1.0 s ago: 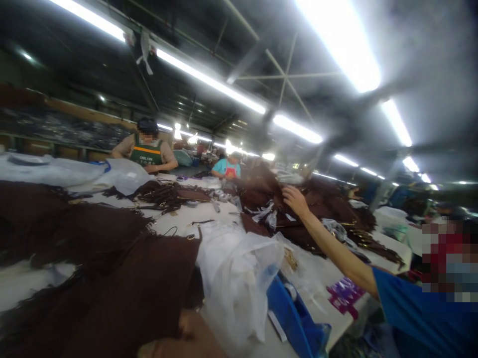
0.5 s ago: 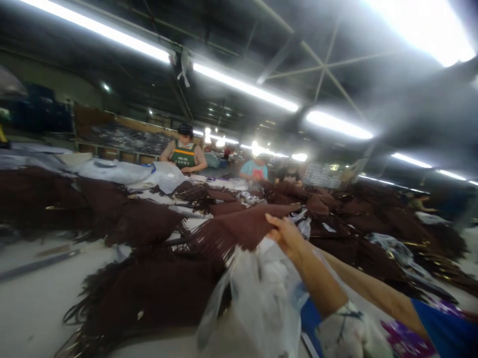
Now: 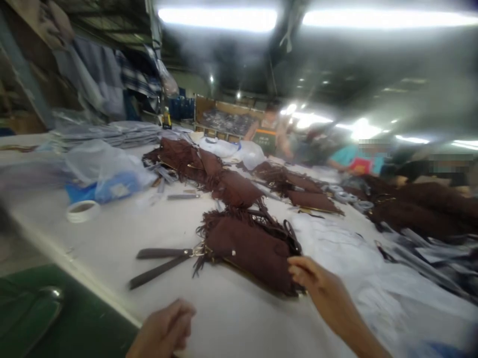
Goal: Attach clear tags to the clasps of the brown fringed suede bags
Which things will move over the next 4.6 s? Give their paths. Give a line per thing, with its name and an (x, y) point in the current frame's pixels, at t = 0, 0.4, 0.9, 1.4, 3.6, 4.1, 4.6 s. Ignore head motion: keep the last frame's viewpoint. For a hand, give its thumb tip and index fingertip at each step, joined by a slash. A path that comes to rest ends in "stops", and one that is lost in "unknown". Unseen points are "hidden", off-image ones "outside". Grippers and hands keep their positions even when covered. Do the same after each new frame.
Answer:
brown fringed suede bag: (248, 250) (248, 249) (228, 274) (235, 281) (297, 292) stops
large translucent white plastic bag: (400, 313) (400, 313) (400, 313) (400, 313) (353, 313) (341, 309) (347, 314)
left hand: (193, 313)/(193, 322) (217, 259)/(222, 245) (163, 315)/(173, 321) (171, 302)/(177, 304) unknown
right hand: (297, 269)/(291, 263) (255, 265)/(247, 263) (257, 323)/(251, 306) (259, 323)/(255, 305) (376, 317)/(381, 310) unknown

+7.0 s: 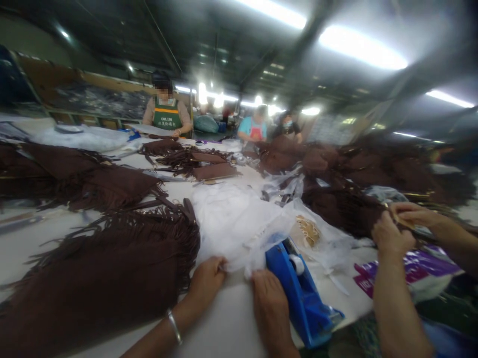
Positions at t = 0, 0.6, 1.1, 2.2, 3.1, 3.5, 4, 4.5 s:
small clear plastic sleeve: hidden hidden (269, 305) outside outside outside outside outside
large translucent white plastic bag: (239, 237) (242, 238) (244, 239) (143, 255) stops
left hand: (223, 269)/(230, 268) (233, 285)/(249, 263) (242, 303)/(255, 273) outside outside outside outside outside
right hand: (259, 284)/(252, 277) (261, 287)/(252, 289) (277, 310)/(273, 308) unknown

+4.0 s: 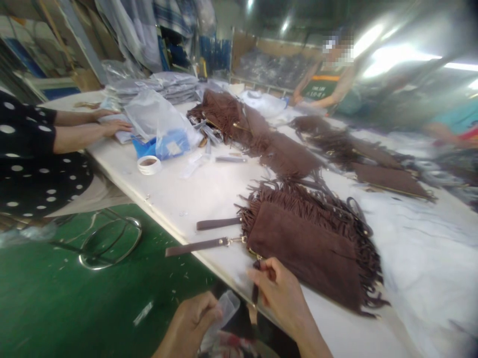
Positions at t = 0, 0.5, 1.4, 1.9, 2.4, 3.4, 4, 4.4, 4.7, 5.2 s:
small clear plastic sleeve: (223, 314) (231, 317) (245, 306) (249, 290) (255, 282) (258, 303) (271, 301) (284, 299) (282, 303) (279, 300)
left hand: (222, 306)/(217, 323) (233, 311)/(225, 327) (248, 295)/(245, 304) unknown
right hand: (254, 268)/(259, 275) (250, 266)/(256, 271) (262, 275)/(256, 272) (258, 277)/(258, 288) (262, 257)/(257, 265) (269, 280)/(268, 294) (275, 292)/(271, 278) (289, 290)/(273, 278) (283, 289)/(269, 276) (281, 285)/(271, 278)

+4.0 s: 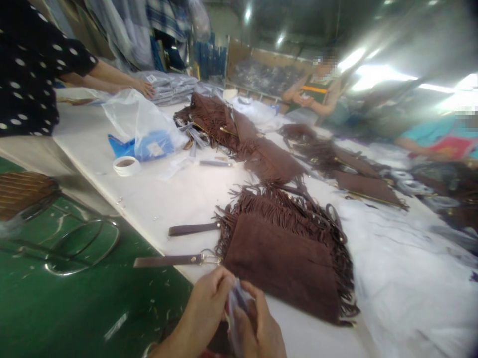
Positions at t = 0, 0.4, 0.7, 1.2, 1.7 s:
small clear plastic sleeve: (238, 313) (251, 311) (248, 315) (245, 312) (246, 311)
left hand: (232, 273)/(233, 289) (241, 296)/(241, 291) (241, 293)/(241, 297) (232, 294)/(232, 296) (226, 297)/(235, 288)
right hand: (240, 304)/(241, 288) (254, 302)/(243, 288) (249, 300)/(241, 285) (247, 296)/(242, 288) (246, 295)/(239, 288)

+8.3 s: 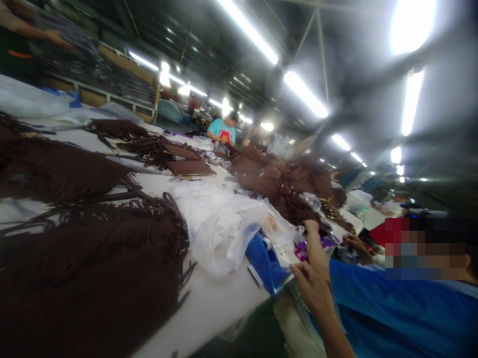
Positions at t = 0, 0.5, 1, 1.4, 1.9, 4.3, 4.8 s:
right hand: (293, 265)/(293, 274) (287, 289)/(285, 298) unknown

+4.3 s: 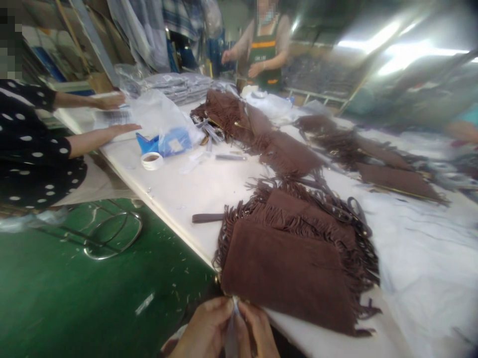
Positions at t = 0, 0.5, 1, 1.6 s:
small clear plastic sleeve: (233, 330) (227, 321) (232, 317) (226, 318)
left hand: (239, 303)/(241, 303) (242, 305)/(253, 314) (244, 298)/(246, 313) (224, 294)/(237, 299)

